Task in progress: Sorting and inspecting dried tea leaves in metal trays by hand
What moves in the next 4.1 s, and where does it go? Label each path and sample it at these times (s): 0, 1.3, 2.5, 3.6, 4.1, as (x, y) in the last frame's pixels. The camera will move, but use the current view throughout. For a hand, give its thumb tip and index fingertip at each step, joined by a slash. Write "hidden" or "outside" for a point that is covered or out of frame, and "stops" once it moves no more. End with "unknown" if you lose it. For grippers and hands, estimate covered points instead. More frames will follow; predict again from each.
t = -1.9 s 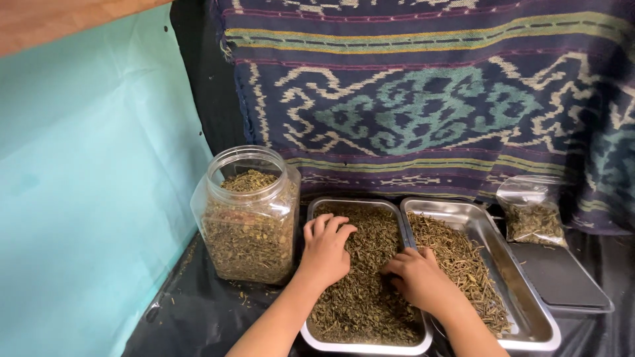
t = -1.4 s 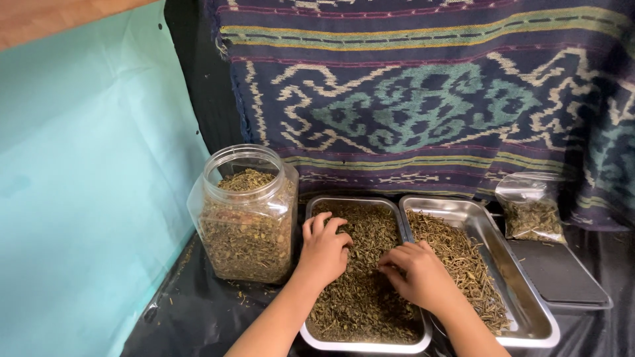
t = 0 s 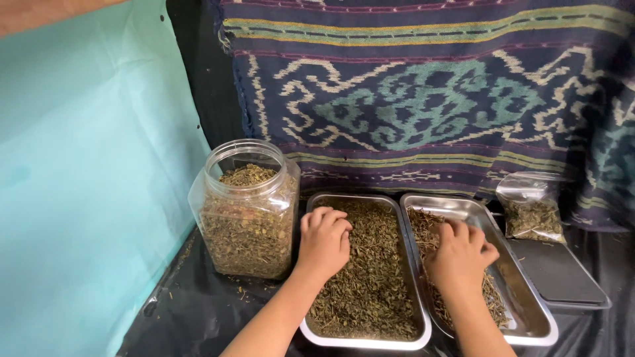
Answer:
left hand: (346, 234)/(350, 229) (359, 254)/(356, 257) (359, 247)/(359, 245) (368, 292)/(368, 263) (368, 265)/(363, 263)
right hand: (442, 257)/(435, 232) (396, 265)/(385, 256) (403, 252)/(396, 246) (393, 265)/(386, 251) (385, 268)/(380, 255)

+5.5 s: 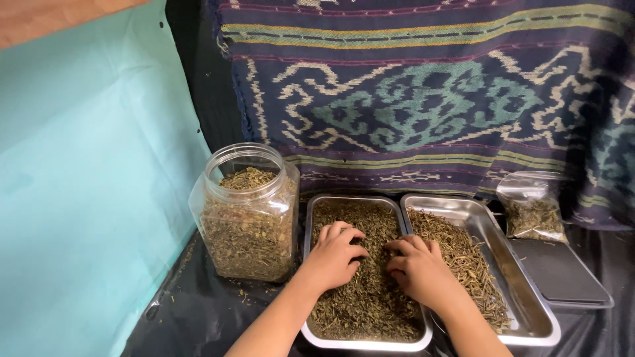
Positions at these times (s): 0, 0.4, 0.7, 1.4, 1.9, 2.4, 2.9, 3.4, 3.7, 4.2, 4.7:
left hand: (358, 262)/(367, 256) (365, 259)/(360, 254) (364, 263)/(357, 259) (368, 259)/(364, 251) (357, 246)/(363, 240) (374, 264)/(378, 256) (351, 237)/(355, 227) (341, 244)/(348, 230) (338, 255)/(350, 237) (359, 286)/(369, 238) (340, 241)/(340, 230)
right hand: (392, 275)/(387, 272) (403, 255)/(389, 240) (419, 252)/(407, 235) (389, 265)/(391, 264) (429, 236)/(428, 222) (380, 269)/(378, 263) (392, 256)/(407, 271) (386, 268)/(399, 278) (385, 273)/(382, 262) (381, 311)/(373, 308) (393, 269)/(386, 245)

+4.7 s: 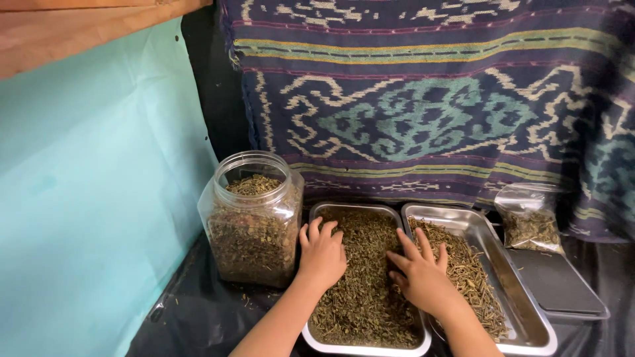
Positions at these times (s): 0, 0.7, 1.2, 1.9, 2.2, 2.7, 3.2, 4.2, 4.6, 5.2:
dried tea stem: hidden hidden hidden hidden hidden hidden hidden hidden (367, 269) (427, 253)
left hand: (341, 248)/(341, 237) (352, 257)/(360, 240) (353, 276)/(358, 235) (352, 243)/(349, 243) (342, 272)/(347, 242) (367, 255)/(349, 258) (367, 249)/(352, 254) (359, 261)/(357, 258) (361, 274)/(364, 268) (359, 258)/(360, 258)
right hand: (392, 276)/(386, 252) (388, 282)/(383, 269) (387, 284)/(383, 253) (380, 279)/(384, 243) (398, 273)/(394, 255) (391, 265)/(388, 260) (385, 283)/(375, 259) (392, 275)/(381, 256) (382, 285)/(369, 271) (417, 250)/(416, 242)

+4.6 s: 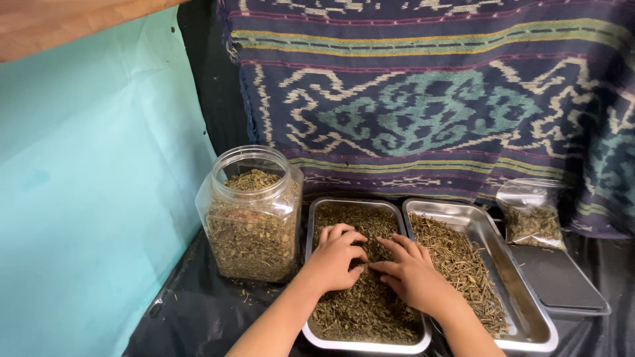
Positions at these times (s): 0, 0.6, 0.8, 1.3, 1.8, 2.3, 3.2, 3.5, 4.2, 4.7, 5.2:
dried tea stem: (367, 265) (428, 249) hidden hidden hidden hidden hidden hidden hidden hidden hidden
left hand: (361, 270)/(364, 264) (360, 254)/(361, 253) (359, 255)/(358, 253) (359, 253)/(359, 252) (346, 248)/(358, 245) (349, 251)/(352, 252) (356, 258)/(354, 260) (345, 254)/(351, 258) (354, 250)/(357, 236) (360, 255)/(355, 253) (356, 247)/(355, 248)
right hand: (383, 281)/(369, 267) (418, 246)/(417, 238) (434, 244)/(437, 225) (397, 277)/(391, 273) (417, 254)/(407, 240) (403, 273)/(381, 262) (423, 247)/(436, 221) (387, 281)/(400, 288) (390, 297)/(365, 279) (385, 283)/(377, 269) (389, 269)/(382, 247)

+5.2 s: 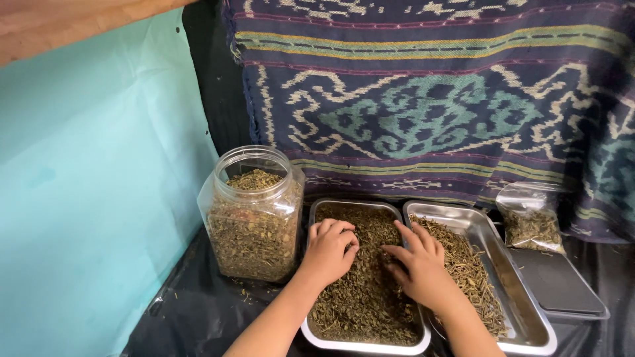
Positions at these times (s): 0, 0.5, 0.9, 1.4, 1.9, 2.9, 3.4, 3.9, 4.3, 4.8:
left hand: (356, 248)/(355, 249) (356, 257)/(355, 258) (357, 258)/(361, 252) (355, 251)/(356, 255) (374, 261)/(373, 258) (353, 243)/(349, 223) (352, 253)/(356, 252) (357, 262)/(364, 255) (362, 264)/(368, 262) (358, 270)/(355, 270)
right hand: (389, 271)/(382, 248) (389, 276)/(389, 273) (403, 259)/(387, 247) (405, 260)/(396, 251) (380, 272)/(378, 261) (388, 272)/(384, 242) (382, 285)/(371, 263) (381, 284)/(379, 272) (383, 281)/(377, 265) (383, 291)/(384, 285)

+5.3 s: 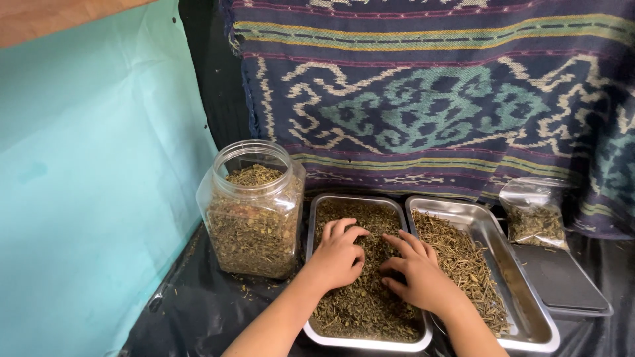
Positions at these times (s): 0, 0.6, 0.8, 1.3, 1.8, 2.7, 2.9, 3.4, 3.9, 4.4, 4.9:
left hand: (362, 264)/(356, 270) (373, 254)/(373, 251) (362, 256)/(364, 256) (362, 275)/(356, 272) (374, 268)/(371, 264) (355, 255)/(356, 226) (343, 242)/(352, 237) (348, 251)/(349, 242) (375, 262)/(375, 259) (377, 280)/(379, 244) (345, 239)/(354, 227)
right hand: (384, 283)/(381, 275) (386, 268)/(390, 264) (418, 247)/(430, 245) (402, 260)/(403, 251) (383, 270)/(381, 263) (392, 280)/(377, 251) (394, 277)/(385, 257) (388, 279)/(380, 263) (382, 269)/(379, 255) (422, 248)/(434, 225) (391, 270)/(392, 250)

